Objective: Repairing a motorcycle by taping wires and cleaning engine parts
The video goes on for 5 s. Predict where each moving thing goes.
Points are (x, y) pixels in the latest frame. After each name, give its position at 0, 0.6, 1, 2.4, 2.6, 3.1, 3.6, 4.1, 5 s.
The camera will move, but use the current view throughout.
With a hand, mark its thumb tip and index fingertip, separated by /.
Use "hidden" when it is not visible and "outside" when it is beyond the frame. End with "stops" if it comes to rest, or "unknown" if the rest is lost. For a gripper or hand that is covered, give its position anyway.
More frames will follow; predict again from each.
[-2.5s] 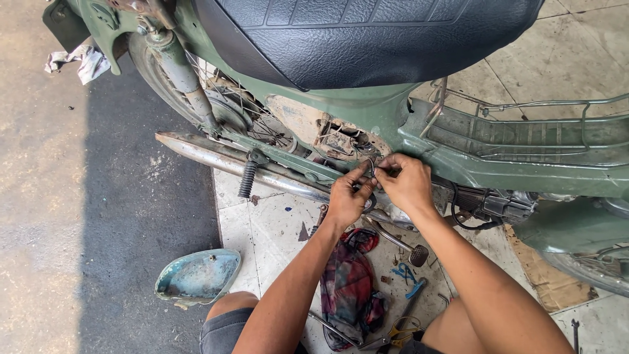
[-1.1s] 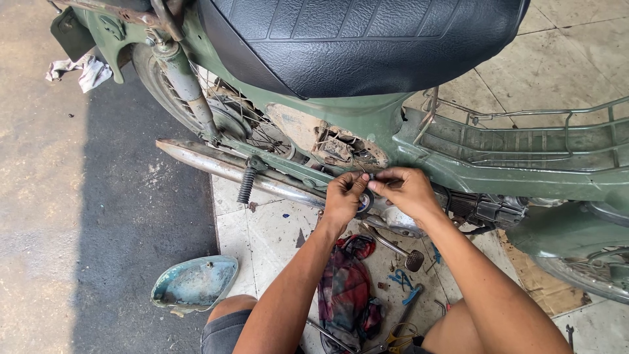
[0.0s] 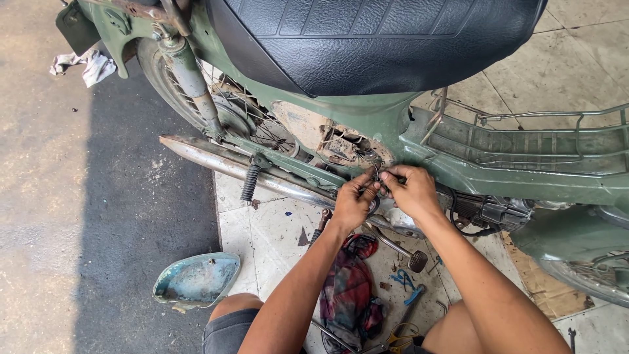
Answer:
black electrical tape roll: (372, 206) (374, 208) (374, 204) (370, 200) (365, 201) (361, 183) (360, 183) hidden hidden
thin black wire: (376, 175) (379, 177) (375, 178) (380, 176) (371, 171) (354, 150) (351, 148) (353, 149) hidden
left hand: (377, 187)/(376, 169) (376, 182)/(382, 176) (374, 177)/(382, 176) (379, 176)/(370, 177) (377, 174)/(366, 175) (367, 153)/(366, 156) (369, 148)/(354, 150) (370, 152)/(363, 153) (375, 186)/(381, 161)
right hand: (388, 175)/(387, 174) (385, 182)/(384, 178) (382, 191)/(383, 183) (385, 193)/(385, 187) (394, 185)/(393, 179) (396, 192)/(393, 183) (376, 183)/(378, 170) (374, 198)/(375, 177) (419, 204)/(416, 190)

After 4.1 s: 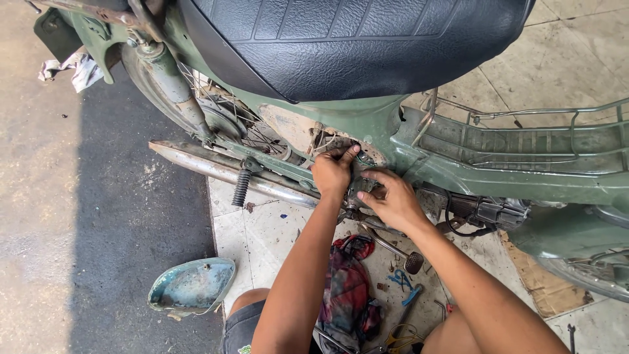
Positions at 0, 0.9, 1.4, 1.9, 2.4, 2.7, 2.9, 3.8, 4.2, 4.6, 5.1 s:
black electrical tape roll: hidden hidden hidden hidden (373, 299) (366, 296) (364, 292) (366, 291) (375, 293) (436, 313) (460, 298)
red and grey patterned rag: (349, 290) (349, 290) (349, 290) (349, 290) (349, 290) (349, 290) (349, 290) (349, 290) (349, 290) (349, 290) (341, 266)
left hand: (356, 149)/(349, 151) (362, 184)/(367, 158) (392, 241)/(400, 236) (388, 281)/(386, 281) (362, 294)/(365, 294) (358, 305)/(359, 298) (357, 303)/(356, 297) (361, 304)/(359, 298) (366, 306)/(365, 298) (427, 320)/(424, 310) (315, 296)/(303, 298)
right hand: (362, 196)/(363, 174) (407, 199)/(404, 185) (511, 239)/(514, 220) (554, 319)/(551, 297) (508, 265)/(512, 254) (503, 239)/(509, 238) (503, 243)/(508, 242) (477, 239)/(481, 238) (484, 271)/(484, 254) (436, 322)/(432, 311) (472, 269)/(472, 264)

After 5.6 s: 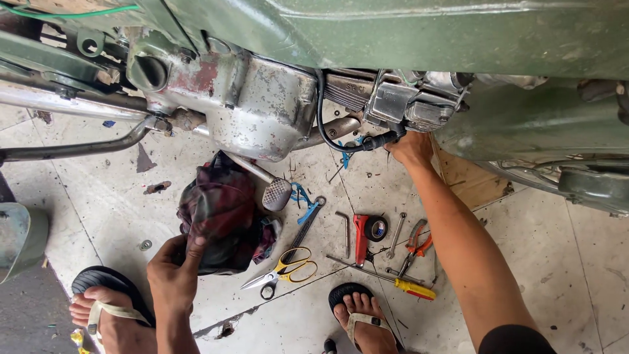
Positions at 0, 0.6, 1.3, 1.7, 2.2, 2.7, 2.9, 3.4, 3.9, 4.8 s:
red and grey patterned rag: (222, 216) (228, 224) (231, 228) (239, 225) (238, 224) (261, 213) (273, 219) (276, 223) (263, 222) (266, 233)
dark blue ring seal: hidden hidden hidden hidden hidden hidden hidden hidden (289, 238) (294, 218)
left hand: (199, 242)/(193, 238) (211, 255)/(221, 249) (202, 258)/(210, 229) (236, 251)/(241, 235) (242, 256)/(239, 238) (289, 257)/(291, 220) (303, 261)/(305, 248) (299, 265)/(294, 264) (280, 239)/(279, 232) (287, 244)/(287, 233)
right hand: (386, 145)/(401, 147) (385, 146)/(401, 145) (386, 147)/(401, 141) (385, 145)/(402, 135) (393, 149)/(402, 148) (347, 225)/(353, 219) (331, 250)/(329, 242) (327, 251)/(332, 241) (319, 227)/(313, 221) (318, 250)/(316, 223)

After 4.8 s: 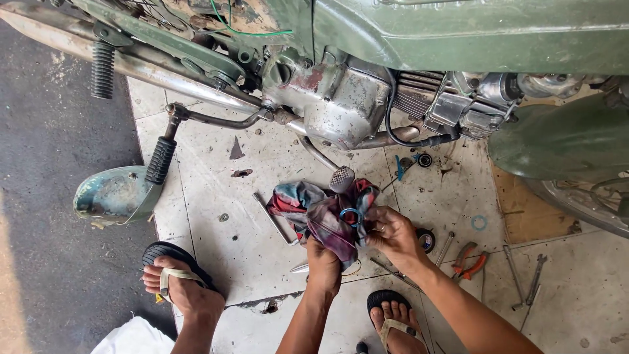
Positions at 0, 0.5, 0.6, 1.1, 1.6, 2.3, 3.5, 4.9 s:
red and grey patterned rag: (326, 216) (320, 218) (323, 220) (335, 231) (324, 227) (326, 225) (331, 220) (333, 226)
dark blue ring seal: (348, 215) (337, 215) (329, 214) (334, 214) (344, 220) (343, 218) hidden hidden
left hand: (339, 236)/(340, 228) (328, 234)/(330, 225) (325, 233)/(328, 224) (328, 234)/(328, 225) (341, 244)/(338, 224) (338, 242)/(335, 222) (334, 238)/(336, 225) (347, 246)/(348, 241)
right hand: (367, 244)/(368, 221) (369, 211)/(362, 210) (386, 217)/(374, 220) (376, 246)/(374, 227) (353, 240)/(355, 221) (355, 243)/(356, 224) (373, 233)/(374, 217) (370, 245)/(370, 228)

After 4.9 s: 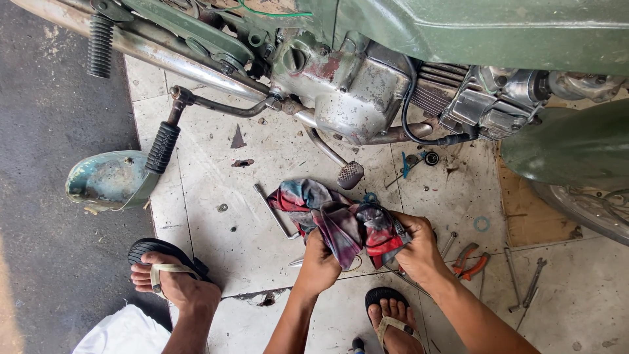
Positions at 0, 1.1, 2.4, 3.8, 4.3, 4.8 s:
red and grey patterned rag: (339, 223) (361, 243) (344, 233) (333, 225) (335, 226) (337, 234)
thin grey tabbed washer: hidden hidden hidden (472, 209) (456, 196) (456, 199)
left hand: (354, 246)/(355, 240) (390, 262)/(386, 254) (338, 240)/(342, 234) (325, 249)/(322, 249) (333, 246)/(330, 246) (337, 248)/(338, 239)
right hand: (376, 244)/(376, 227) (394, 247)/(402, 233) (390, 238)/(390, 220) (466, 218)/(477, 203) (457, 196)/(458, 191) (423, 167)/(435, 139)

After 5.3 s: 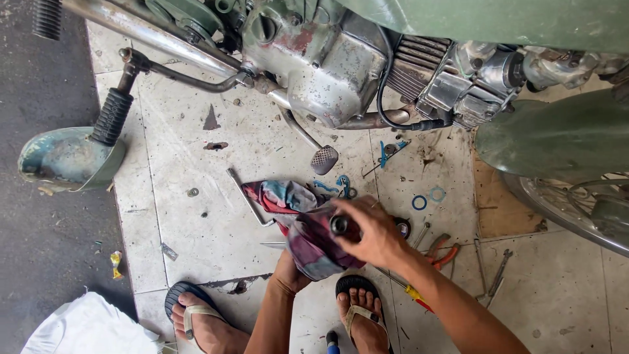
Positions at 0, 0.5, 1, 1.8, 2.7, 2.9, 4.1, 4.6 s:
red and grey patterned rag: (310, 231) (309, 234) (326, 236) (311, 239) (309, 242) (309, 239) (317, 233) (322, 237)
round metal cup part: (340, 224) (315, 239) (320, 242) hidden hidden hidden (349, 240) (354, 240)
left hand: (315, 239)/(316, 228) (306, 243)/(305, 229) (305, 242)/(303, 226) (314, 251)/(311, 231) (329, 261)/(327, 237) (335, 264)/(333, 239) (340, 266)/(342, 235) (337, 268)/(340, 234)
right hand: (343, 233)/(336, 197) (344, 252)/(343, 227) (369, 229)/(376, 213) (348, 265)/(339, 258) (359, 286)/(348, 280) (366, 265)/(355, 260) (362, 255)/(362, 240) (368, 254)/(366, 237)

